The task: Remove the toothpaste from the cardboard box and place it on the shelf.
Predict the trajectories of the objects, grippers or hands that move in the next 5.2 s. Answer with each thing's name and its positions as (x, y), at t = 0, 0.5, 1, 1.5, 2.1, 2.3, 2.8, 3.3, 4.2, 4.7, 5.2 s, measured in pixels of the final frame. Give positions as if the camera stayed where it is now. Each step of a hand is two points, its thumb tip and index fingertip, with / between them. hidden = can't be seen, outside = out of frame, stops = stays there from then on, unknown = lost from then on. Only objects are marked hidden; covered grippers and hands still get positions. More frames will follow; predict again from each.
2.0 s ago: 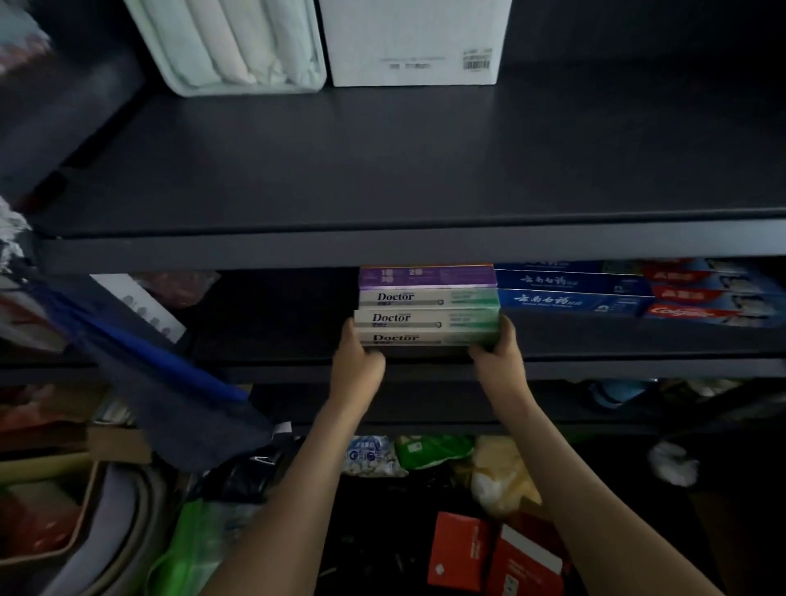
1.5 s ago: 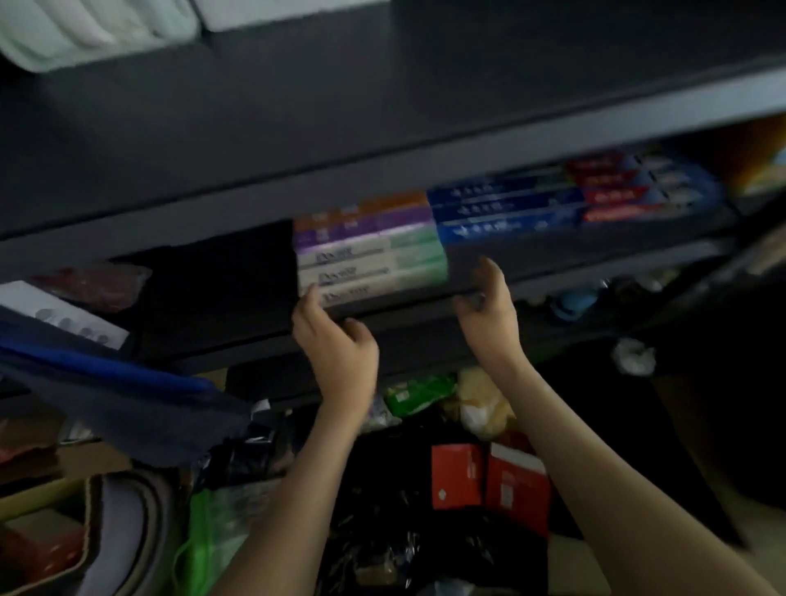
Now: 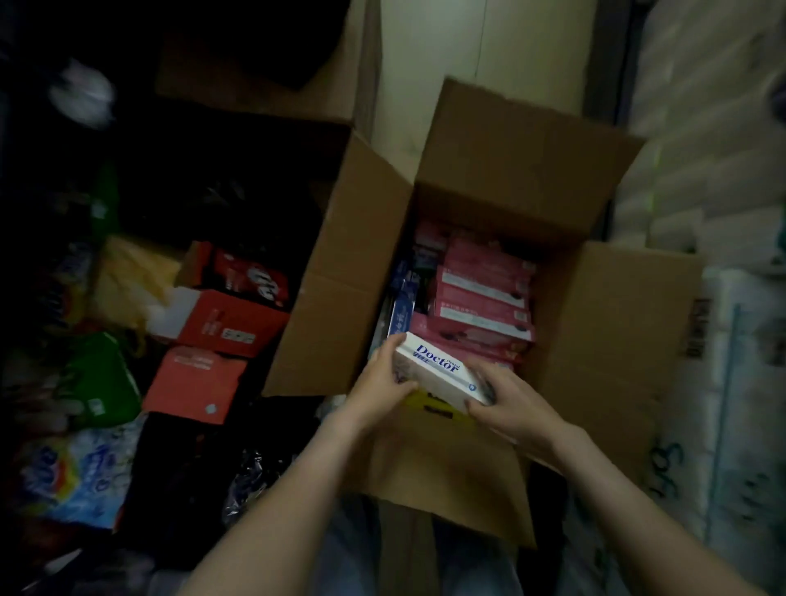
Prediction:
left hand: (417, 381)/(407, 334) outside unknown
right hand: (464, 399)/(458, 361) (106, 518)/(171, 392) unknown

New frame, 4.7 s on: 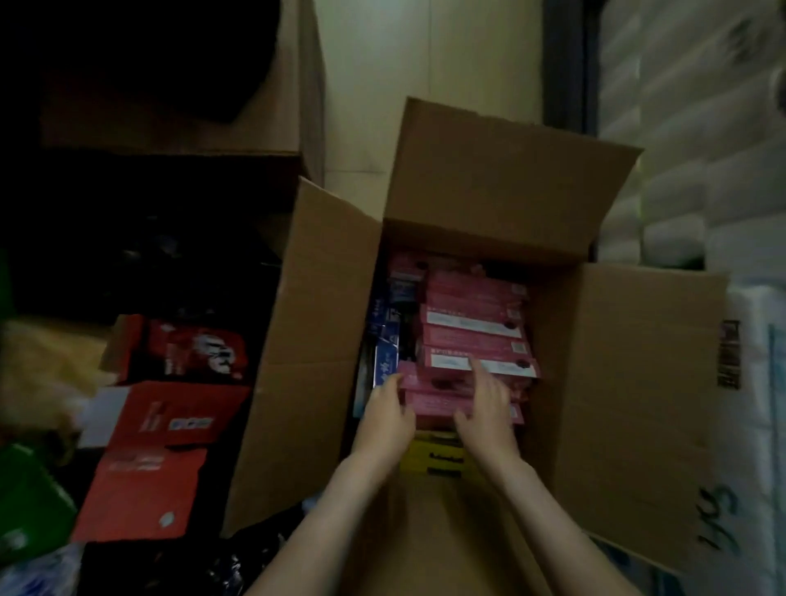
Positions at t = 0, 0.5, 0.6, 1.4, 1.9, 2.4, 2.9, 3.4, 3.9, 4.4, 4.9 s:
pink toothpaste box: (479, 364) (480, 365) (480, 365) (472, 400) hidden hidden hidden hidden hidden hidden hidden
left hand: (417, 394)/(410, 367) (423, 396)/(415, 363) (421, 395)/(413, 366) (442, 428)/(428, 369) unknown
right hand: (455, 405)/(468, 353) (457, 380)/(466, 338) (456, 380)/(465, 339) (456, 423)/(449, 378) unknown

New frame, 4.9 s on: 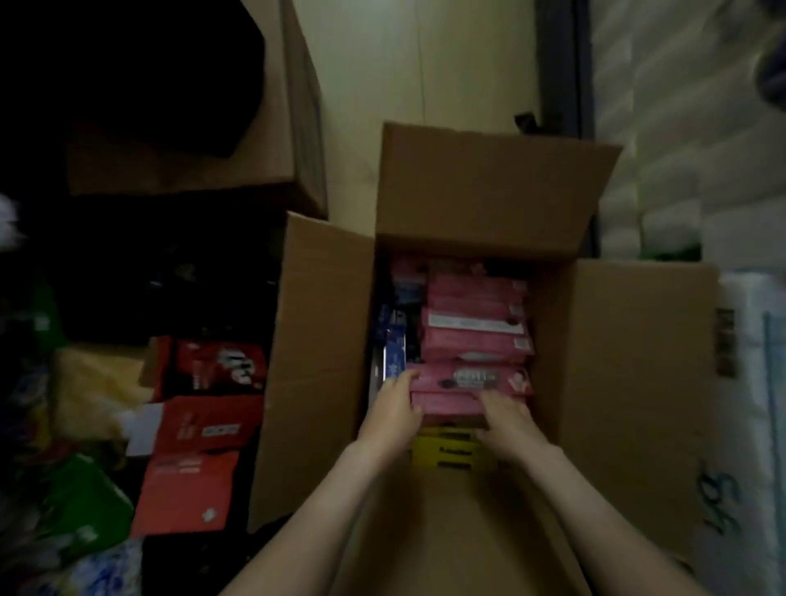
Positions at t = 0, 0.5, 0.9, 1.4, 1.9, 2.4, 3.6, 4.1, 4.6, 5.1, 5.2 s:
pink toothpaste box: (469, 379) (469, 379) (465, 376) outside hidden hidden hidden hidden hidden hidden hidden
left hand: (424, 397)/(423, 367) (437, 400)/(415, 395) (423, 364)/(423, 382) unknown
right hand: (473, 425)/(470, 387) (464, 432)/(461, 394) (452, 405)/(464, 366) outside unknown

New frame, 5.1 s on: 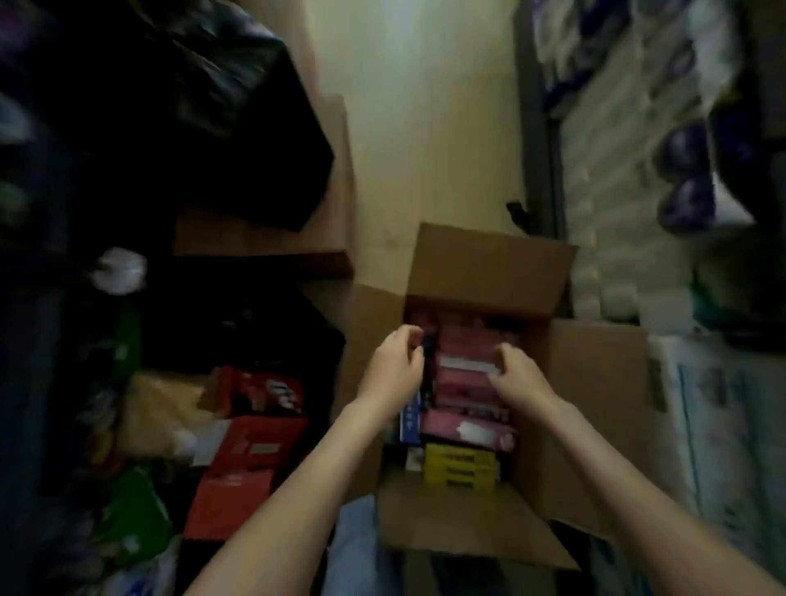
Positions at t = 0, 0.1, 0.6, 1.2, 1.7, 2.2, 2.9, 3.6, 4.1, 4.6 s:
pink toothpaste box: (468, 431) (468, 431) (465, 431) (409, 413) hidden hidden hidden hidden hidden hidden
left hand: (421, 345)/(424, 331) (446, 376)/(440, 357) (441, 418)/(433, 401) (388, 468)/(358, 417) unknown
right hand: (485, 373)/(488, 356) (500, 418)/(499, 403) (475, 442)/(471, 414) (454, 435)/(426, 364) unknown

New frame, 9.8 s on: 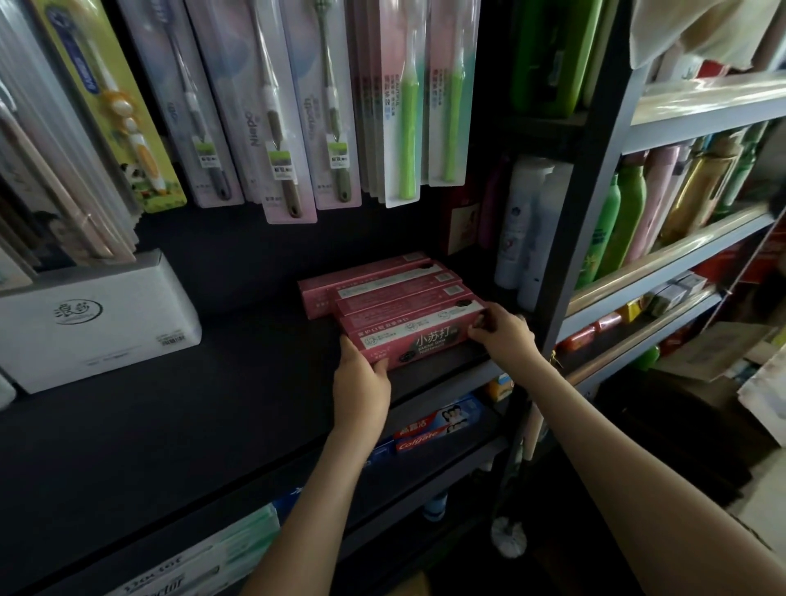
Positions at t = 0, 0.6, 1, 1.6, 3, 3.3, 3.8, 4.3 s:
pink toothpaste box: hidden hidden hidden outside outside (573, 469) (399, 300) (383, 266)
left hand: (381, 357)/(350, 331) (561, 487)/(542, 434) outside outside outside (489, 436)/(489, 437) (350, 308)/(326, 280) (351, 279)/(329, 266)
right hand: (470, 325)/(479, 304) (562, 485)/(580, 450) outside outside outside (677, 547)/(692, 492) (479, 326)/(460, 293) (488, 310)/(492, 268)

